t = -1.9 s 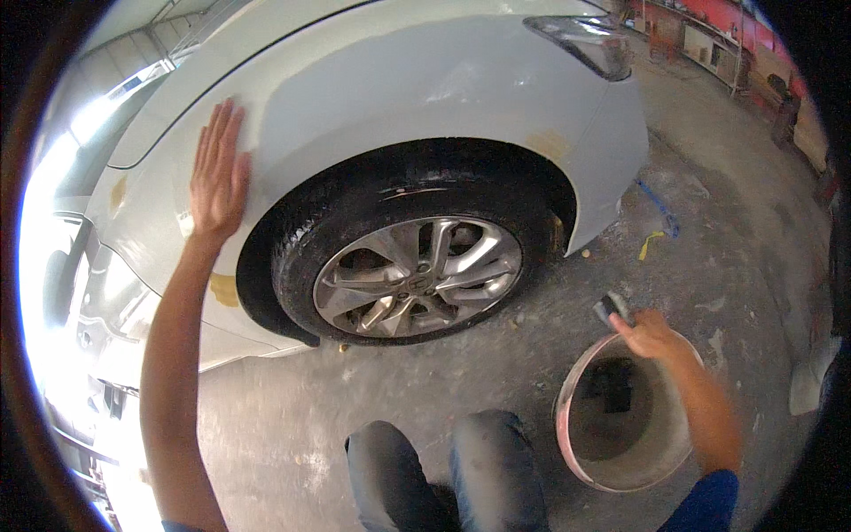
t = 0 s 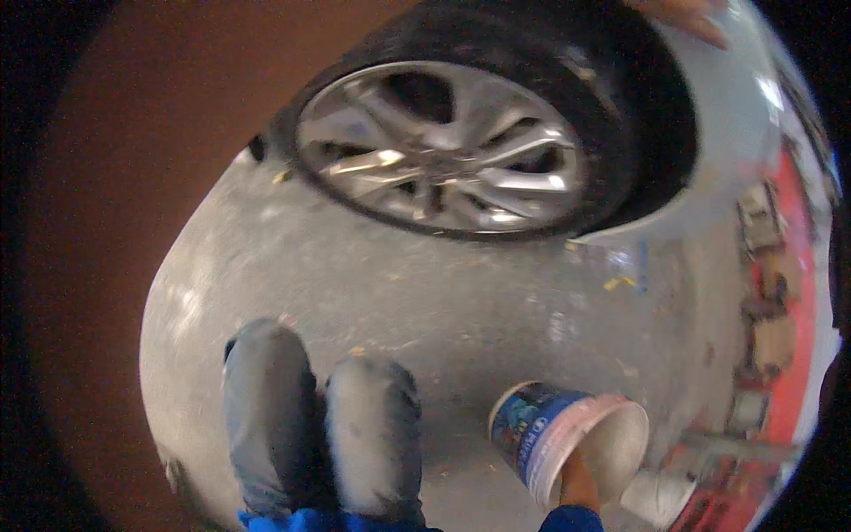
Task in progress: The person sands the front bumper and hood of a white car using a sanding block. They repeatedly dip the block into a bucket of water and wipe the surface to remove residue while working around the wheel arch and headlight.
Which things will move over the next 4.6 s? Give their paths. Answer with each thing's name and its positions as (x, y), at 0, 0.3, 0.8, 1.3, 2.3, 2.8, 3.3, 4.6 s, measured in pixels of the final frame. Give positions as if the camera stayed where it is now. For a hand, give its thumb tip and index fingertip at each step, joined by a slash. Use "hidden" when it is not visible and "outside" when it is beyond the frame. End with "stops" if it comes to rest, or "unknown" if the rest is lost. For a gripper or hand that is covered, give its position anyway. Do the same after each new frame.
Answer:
dark sandpaper sheet: hidden (616, 434) (719, 235) (573, 271) (700, 99) (695, 69) (711, 61) (686, 22)
left hand: (715, 41)/outside (698, 58)/(717, 1) (609, 5)/(723, 13) (680, 121)/(745, 136) unknown
right hand: (560, 425)/(572, 414) (616, 438)/(625, 426) (747, 255)/(730, 230) (599, 281)/(594, 277) (676, 79)/(712, 88) (659, 38)/(681, 37) (672, 55)/(696, 51) (630, 1)/outside

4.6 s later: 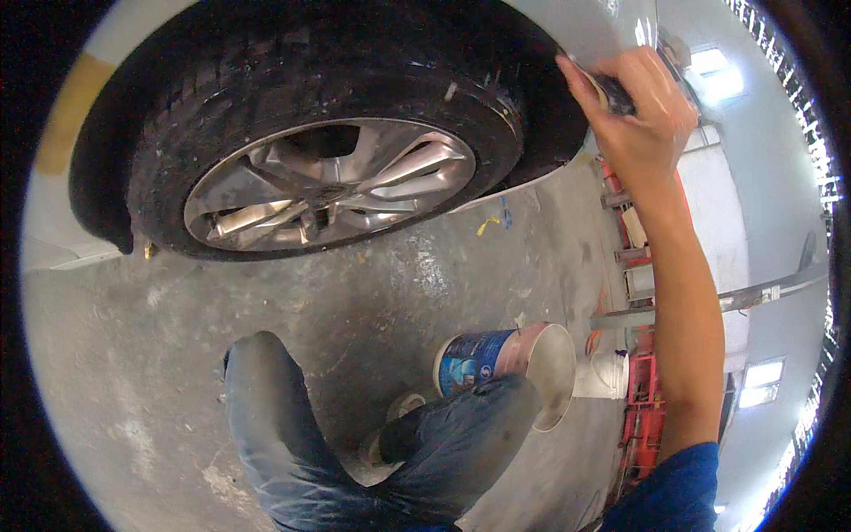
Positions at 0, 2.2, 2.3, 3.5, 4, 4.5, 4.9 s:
dark sandpaper sheet: (613, 93) (552, 213) (512, 212) (516, 220) (566, 81) (551, 128) (553, 135)
right hand: (563, 60)/(590, 65) (547, 180)/(569, 195) (508, 176)/(522, 194) (517, 216)/(507, 219) (541, 79)/(594, 75) (524, 117)/(576, 127) (533, 119)/(575, 138)

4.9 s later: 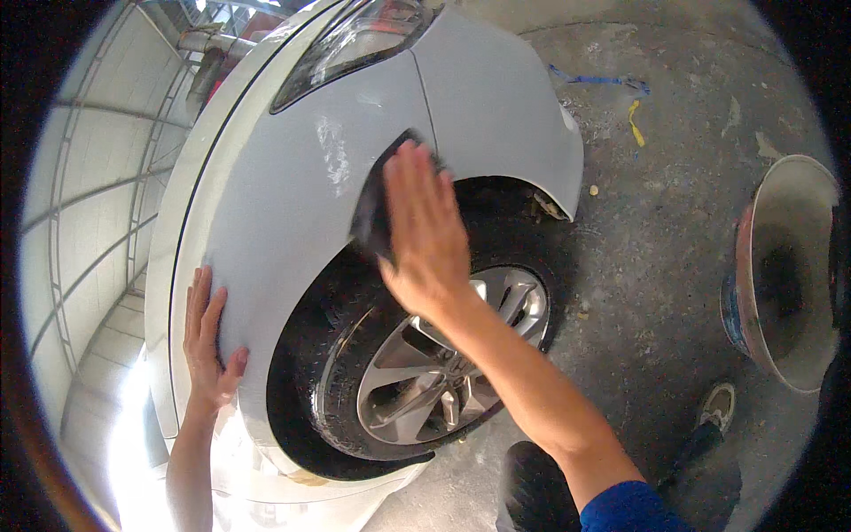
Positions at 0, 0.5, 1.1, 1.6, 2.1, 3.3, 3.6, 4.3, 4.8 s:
dark sandpaper sheet: (395, 199) (410, 182) (418, 182) (338, 239) (398, 185) (416, 207) (413, 206) (411, 200) (420, 206)
right hand: (376, 237)/(395, 161) (366, 210)/(425, 140) (383, 214)/(429, 141) (343, 279)/(340, 195) (375, 242)/(384, 159) (402, 255)/(408, 177) (400, 258)/(393, 181) (401, 249)/(402, 172) (390, 240)/(426, 168)

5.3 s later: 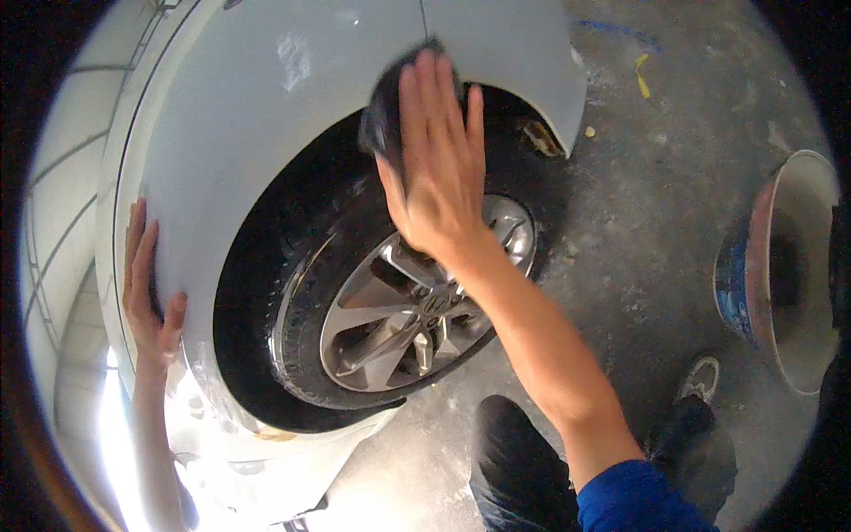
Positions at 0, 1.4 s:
dark sandpaper sheet: (406, 106) (329, 151)
right hand: (375, 149)/(410, 72) (306, 206)/(325, 99)

